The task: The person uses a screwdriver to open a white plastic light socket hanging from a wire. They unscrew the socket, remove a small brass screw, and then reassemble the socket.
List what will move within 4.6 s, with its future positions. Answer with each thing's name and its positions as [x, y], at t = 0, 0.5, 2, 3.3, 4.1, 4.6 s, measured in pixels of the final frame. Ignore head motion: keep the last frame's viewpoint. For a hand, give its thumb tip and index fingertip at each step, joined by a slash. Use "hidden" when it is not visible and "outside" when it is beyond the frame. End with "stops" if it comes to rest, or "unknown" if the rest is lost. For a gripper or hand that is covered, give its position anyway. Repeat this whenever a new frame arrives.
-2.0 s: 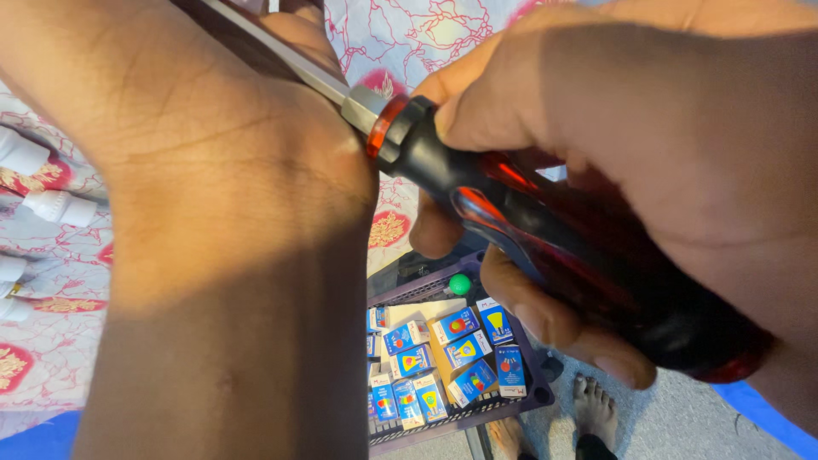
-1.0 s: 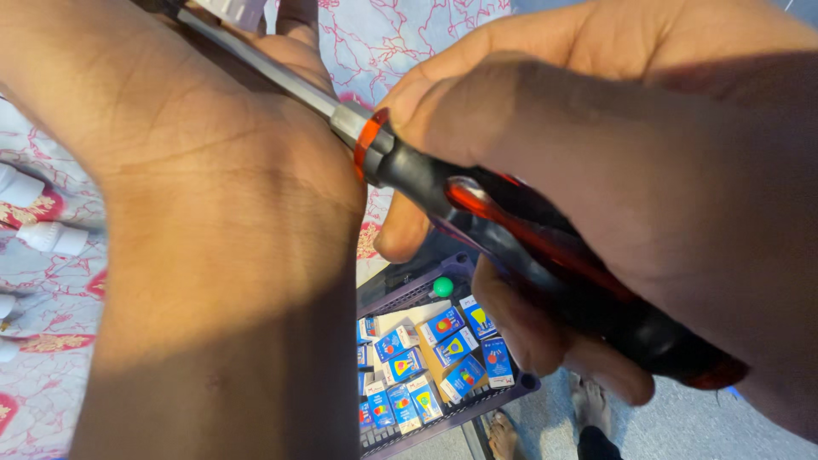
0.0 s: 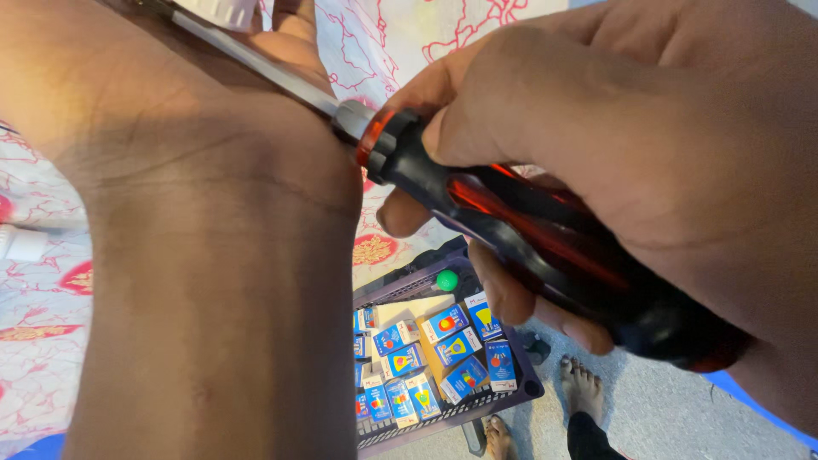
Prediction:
black and red screwdriver: [467, 194] [468, 204] [491, 209] [460, 240] [468, 221] [463, 243]
white plastic socket cap: [220, 11] outside outside outside outside outside
left hand: outside/[39, 125] outside/[9, 151] outside unknown
right hand: [450, 144]/[393, 174] [409, 136]/[411, 119] [389, 112]/[510, 201] [343, 136]/[437, 203] [371, 125]/[442, 184] [329, 155]/[426, 193]

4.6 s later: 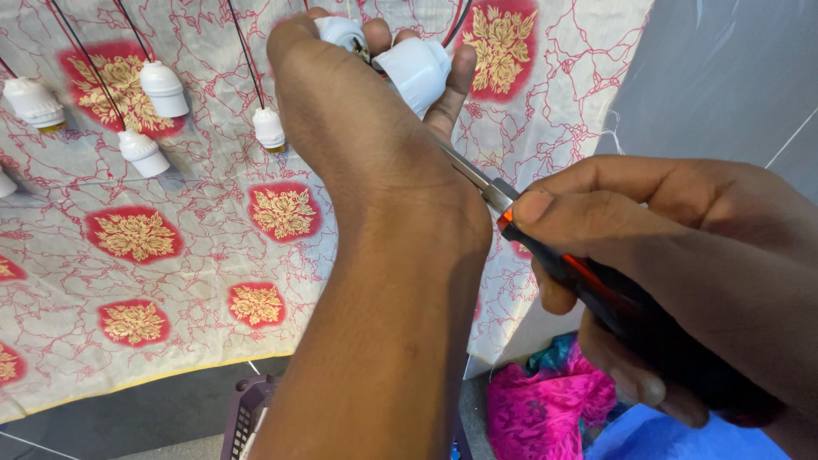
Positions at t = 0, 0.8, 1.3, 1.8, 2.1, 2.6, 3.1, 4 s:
black and red screwdriver: [569, 268] [578, 270] [581, 268] [585, 261] [586, 264] [589, 253] [597, 248] [601, 269]
white plastic socket cap: [415, 72] [422, 75] [430, 80] [437, 84] [435, 66] [458, 55] [472, 55] [482, 58]
white socket body with brass terminals: [341, 33] [354, 29] [360, 49] [369, 34] [363, 19] [389, 1] outside [395, 5]
left hand: [302, 10]/[343, 9] [312, 0]/[348, 1] [317, 54]/[311, 14] [344, 49]/[365, 19] [333, 36]/[355, 3] [360, 16]/outside [395, 21]/outside [406, 25]/outside
right hand: [534, 205]/[548, 243] [535, 226]/[557, 213] [532, 223]/[552, 217] [539, 207]/[562, 212] [542, 209]/[558, 211] [552, 196]/[567, 205] [554, 189]/[581, 201] [568, 211]/[587, 193]

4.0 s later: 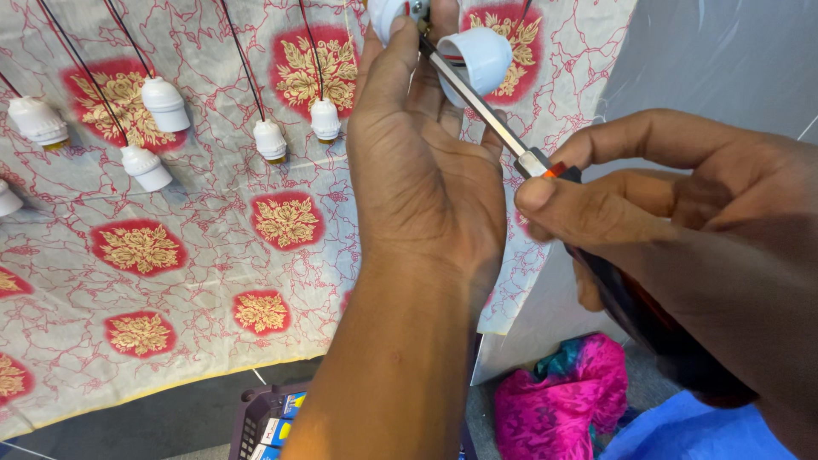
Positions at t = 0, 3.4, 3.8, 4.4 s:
black and red screwdriver: [591, 258] hidden [535, 69] [562, 59]
white plastic socket cap: [474, 63] [445, 73] [450, 68] [459, 67]
white socket body with brass terminals: [394, 15] hidden hidden [427, 4]
left hand: [404, 34]/[405, 10] [389, 61]/[413, 27] [412, 59]/[415, 23] [432, 68]/[434, 39]

